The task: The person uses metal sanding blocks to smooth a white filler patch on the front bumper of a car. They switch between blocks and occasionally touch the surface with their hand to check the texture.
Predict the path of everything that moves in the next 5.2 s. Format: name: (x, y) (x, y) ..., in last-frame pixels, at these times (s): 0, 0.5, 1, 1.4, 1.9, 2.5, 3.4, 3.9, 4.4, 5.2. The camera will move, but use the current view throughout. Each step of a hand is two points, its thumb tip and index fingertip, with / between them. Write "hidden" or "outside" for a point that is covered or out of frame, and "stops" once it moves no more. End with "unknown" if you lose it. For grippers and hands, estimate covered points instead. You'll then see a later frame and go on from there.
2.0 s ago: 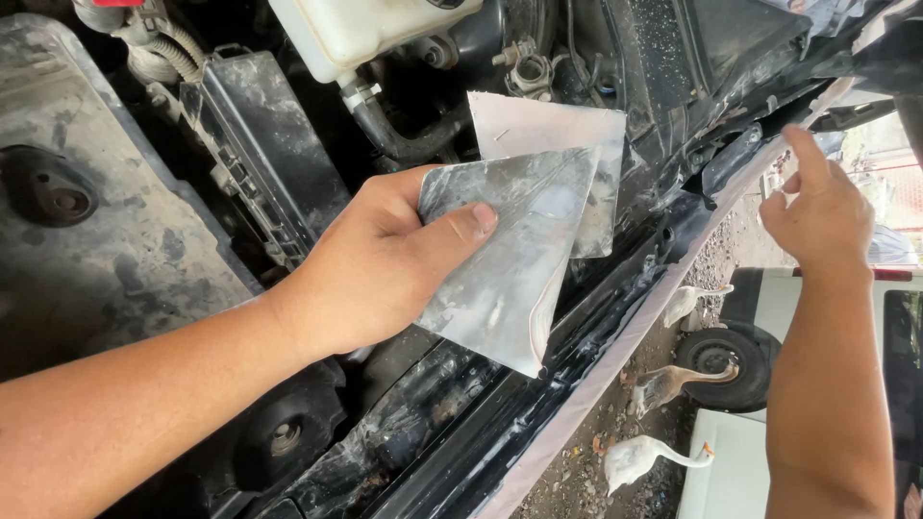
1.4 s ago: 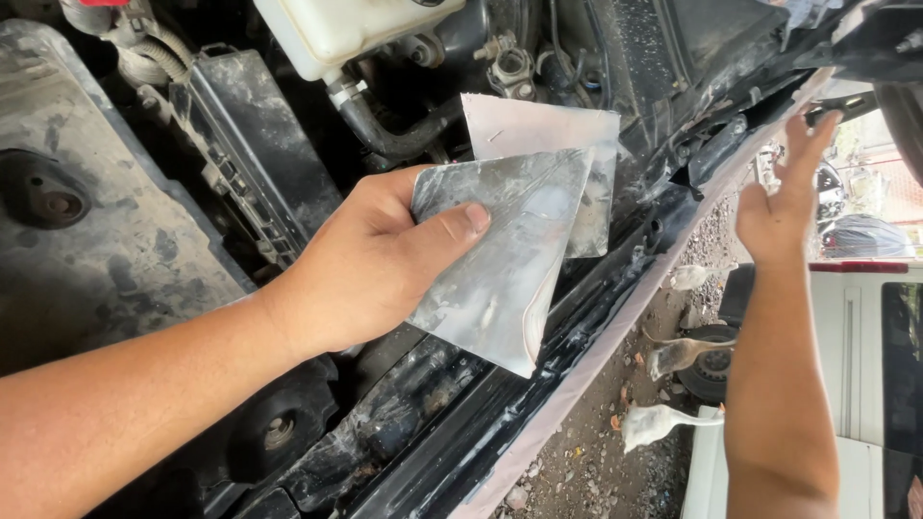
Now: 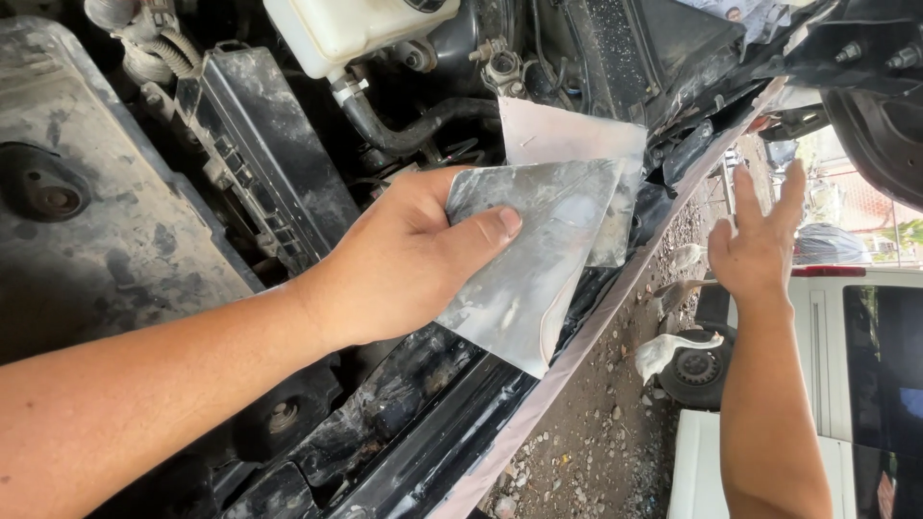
large metal spreader plate: (526, 259) (537, 265) (533, 266) (567, 280) (665, 415) (665, 387) (668, 352) (640, 378) (627, 362) (600, 344)
metal spreader with pink filler edge: (580, 147) (593, 151) (590, 155) (635, 163) (749, 318) (720, 279) (717, 256) (720, 299) (712, 223) (714, 394)
left hand: (514, 220)/(528, 236) (526, 220)/(535, 235) (522, 225)/(533, 239) (561, 231)/(569, 250) (671, 368)/(688, 347) (648, 373)/(652, 357) (680, 336)/(658, 310) (641, 355)/(635, 343) (621, 359)/(612, 341) (583, 384)/(579, 377)
right hand: (726, 223)/(734, 171) (700, 237)/(690, 192) (653, 275)/(644, 238) (613, 372)/(708, 338) (567, 412)/(610, 371) (635, 468)/(714, 346) (677, 433)/(650, 404) (746, 321)/(709, 281) (713, 236)/(713, 210) (699, 395)/(716, 367)

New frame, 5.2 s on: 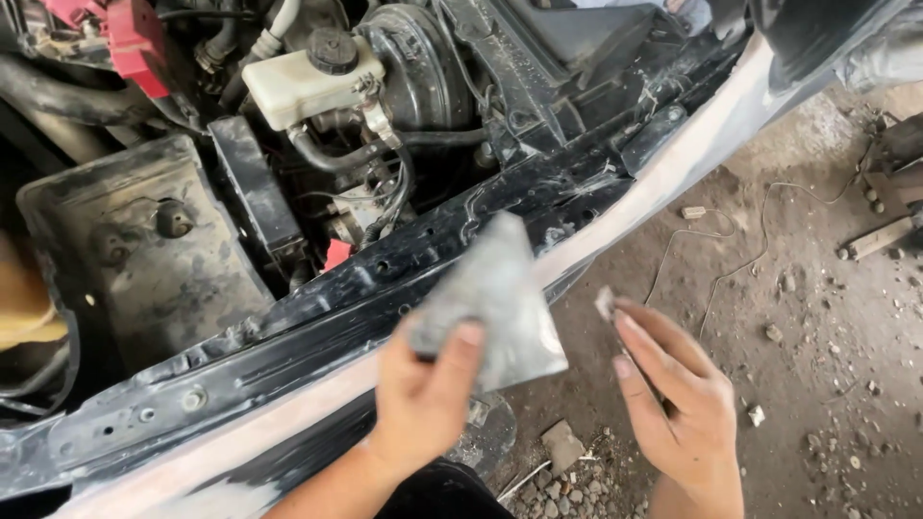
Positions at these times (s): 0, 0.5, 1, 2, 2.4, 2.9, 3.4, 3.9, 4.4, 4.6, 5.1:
large metal spreader plate: (487, 310) (298, 482) outside outside outside outside outside outside outside outside outside
metal spreader with pink filler edge: (635, 350) (431, 476) outside outside outside outside (319, 488) (319, 487) outside outside outside
left hand: (466, 346)/(478, 346) (276, 508)/(276, 461) outside outside outside outside outside outside outside outside outside
right hand: (622, 355)/(621, 315) (433, 506)/(393, 469) outside outside outside outside outside/(290, 490) outside/(291, 492) outside outside outside

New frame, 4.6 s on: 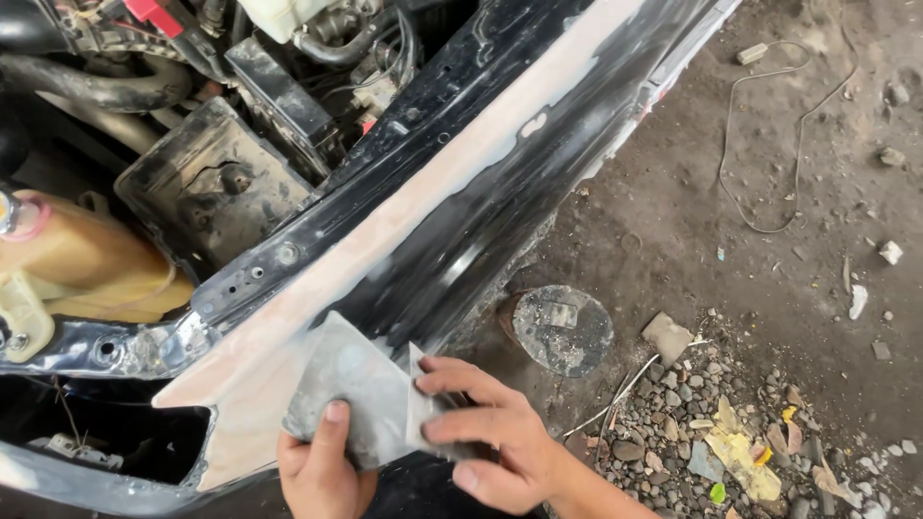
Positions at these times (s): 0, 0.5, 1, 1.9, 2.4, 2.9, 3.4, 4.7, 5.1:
large metal spreader plate: (350, 396) (405, 400) (436, 363) (654, 358) (657, 388) (574, 350) (600, 378) (589, 358) (556, 356)
metal spreader with pink filler edge: (440, 408) (454, 399) (527, 388) (618, 435) (619, 452) (563, 433) (579, 456) (573, 442) (552, 445)
left hand: (336, 406)/(329, 377) (401, 414)/(395, 389) (399, 362)/(405, 347) (537, 220)/(568, 134) (575, 183)/(615, 90) (452, 315)/(485, 227) (568, 195)/(606, 104) (494, 273)/(530, 175) (426, 349)/(447, 259)
right hand: (462, 473)/(433, 430) (457, 465)/(435, 428) (519, 444)/(504, 400) (635, 479)/(628, 393) (636, 481)/(631, 420) (579, 467)/(562, 394) (584, 478)/(585, 417) (587, 476)/(575, 401) (566, 482)/(547, 403)

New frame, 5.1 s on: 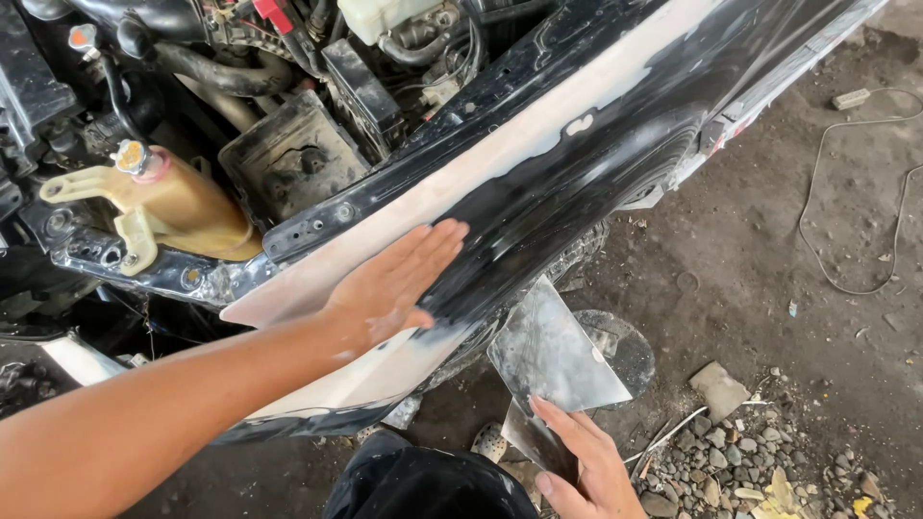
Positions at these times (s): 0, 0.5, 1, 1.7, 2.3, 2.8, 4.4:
large metal spreader plate: (554, 353) (573, 362) (512, 376) (234, 483) (129, 456) (85, 477) (290, 380)
metal spreader with pink filler edge: (537, 440) (548, 442) (481, 464) outside outside (153, 505) (322, 408)
left hand: (429, 326)/(459, 242) (538, 235)/(576, 144) (425, 459)/(432, 367) (214, 466)/(238, 472) (109, 447)/(145, 431) (70, 496)/(91, 465) (263, 392)/(288, 371)
right hand: (543, 477)/(540, 399) (553, 476)/(560, 405) outside/(503, 432) outside outside outside/(136, 515) (308, 435)/(315, 415)

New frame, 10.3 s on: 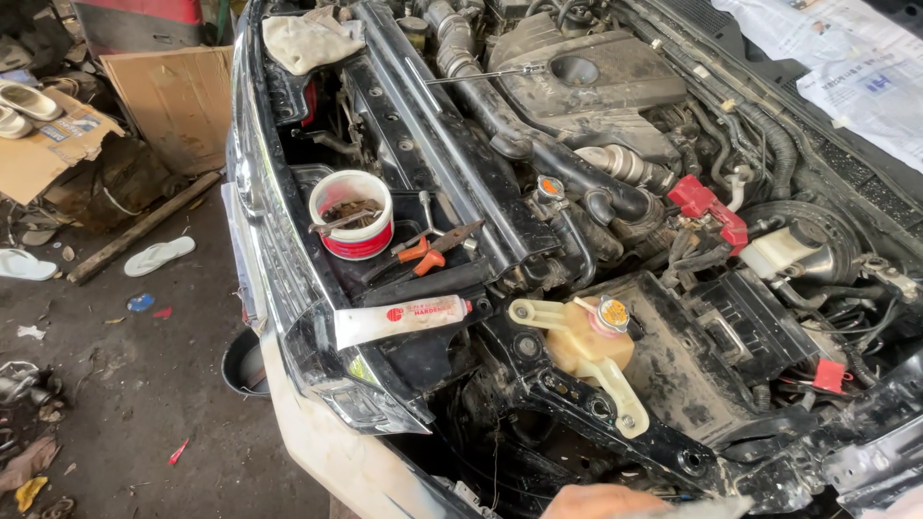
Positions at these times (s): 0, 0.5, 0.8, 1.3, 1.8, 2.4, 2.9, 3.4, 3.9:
large metal spreader plate: (692, 509) (613, 449) (599, 440) (577, 446) outside (616, 511) outside outside outside
left hand: outside (596, 453)/(600, 432) (586, 440)/(592, 424) (561, 435)/(566, 428) (607, 511)/(620, 502) (596, 492)/(610, 485) outside outside outside

